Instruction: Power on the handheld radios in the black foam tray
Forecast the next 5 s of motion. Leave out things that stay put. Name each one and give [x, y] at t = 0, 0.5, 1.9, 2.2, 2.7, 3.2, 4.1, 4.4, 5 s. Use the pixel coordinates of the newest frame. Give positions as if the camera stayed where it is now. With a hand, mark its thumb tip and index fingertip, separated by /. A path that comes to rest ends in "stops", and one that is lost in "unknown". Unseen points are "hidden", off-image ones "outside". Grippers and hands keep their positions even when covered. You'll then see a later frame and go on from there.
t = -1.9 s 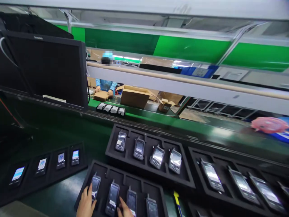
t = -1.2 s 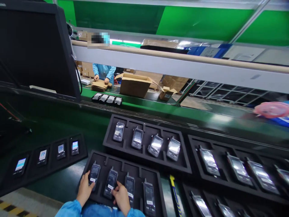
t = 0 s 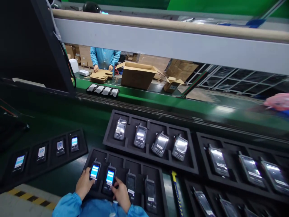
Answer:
left hand: [91, 179]/[90, 170] [91, 180]/[90, 168] [92, 172]/[91, 161] [93, 172]/[91, 161] [103, 179]/[102, 166] [128, 195]/[122, 181] stops
right hand: [113, 186]/[114, 177] [113, 187]/[114, 176] [113, 180]/[115, 167] [113, 178]/[114, 167] [151, 194]/[150, 186] [155, 210]/[152, 200] [153, 208]/[151, 204] stops

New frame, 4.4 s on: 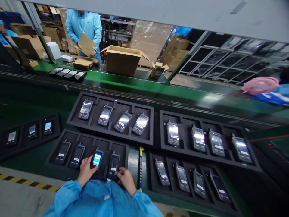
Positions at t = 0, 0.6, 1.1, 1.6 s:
left hand: [95, 165]/[93, 155] [95, 165]/[93, 156] [95, 165]/[93, 155] [98, 155]/[97, 148]
right hand: [117, 172]/[117, 171] [117, 172]/[117, 171] [117, 172]/[118, 167] [117, 160]/[118, 154]

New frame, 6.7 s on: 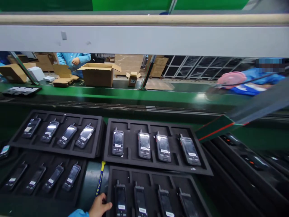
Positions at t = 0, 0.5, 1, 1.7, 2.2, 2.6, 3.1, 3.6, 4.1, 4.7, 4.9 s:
black handheld radio: [16, 176] [16, 176] [23, 169] [25, 168] [26, 168] [26, 169] [26, 169] [27, 170] stops
black handheld radio: [35, 179] [35, 179] [41, 171] [43, 172] [44, 172] [43, 172] stops

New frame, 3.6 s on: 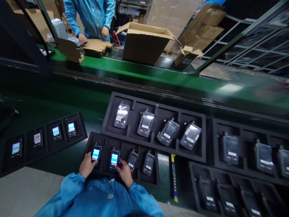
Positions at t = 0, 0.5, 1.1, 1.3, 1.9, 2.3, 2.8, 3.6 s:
left hand: [94, 160]/[91, 153] [95, 155]/[89, 147] [98, 150]/[93, 147] [98, 150]/[93, 147] [96, 154]/[93, 147] [99, 155]/[96, 146] [130, 169]/[127, 157] [129, 170]/[124, 159]
right hand: [117, 167]/[118, 159] [120, 158]/[121, 153] [118, 157]/[119, 151] [119, 159]/[119, 151] [118, 159]/[119, 151] [140, 167]/[138, 161] [149, 169]/[150, 159] [150, 172]/[147, 163]

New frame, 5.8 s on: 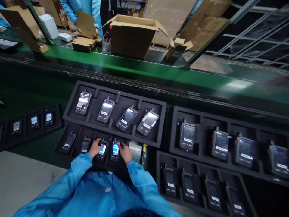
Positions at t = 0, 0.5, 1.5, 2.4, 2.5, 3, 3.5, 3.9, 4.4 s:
left hand: [102, 145]/[101, 139] [103, 146]/[101, 140] [101, 151]/[99, 143] [101, 155]/[100, 143] [101, 155]/[100, 143] [102, 153]/[100, 142] [104, 146]/[100, 142] [101, 148]/[100, 145] [104, 145]/[100, 145]

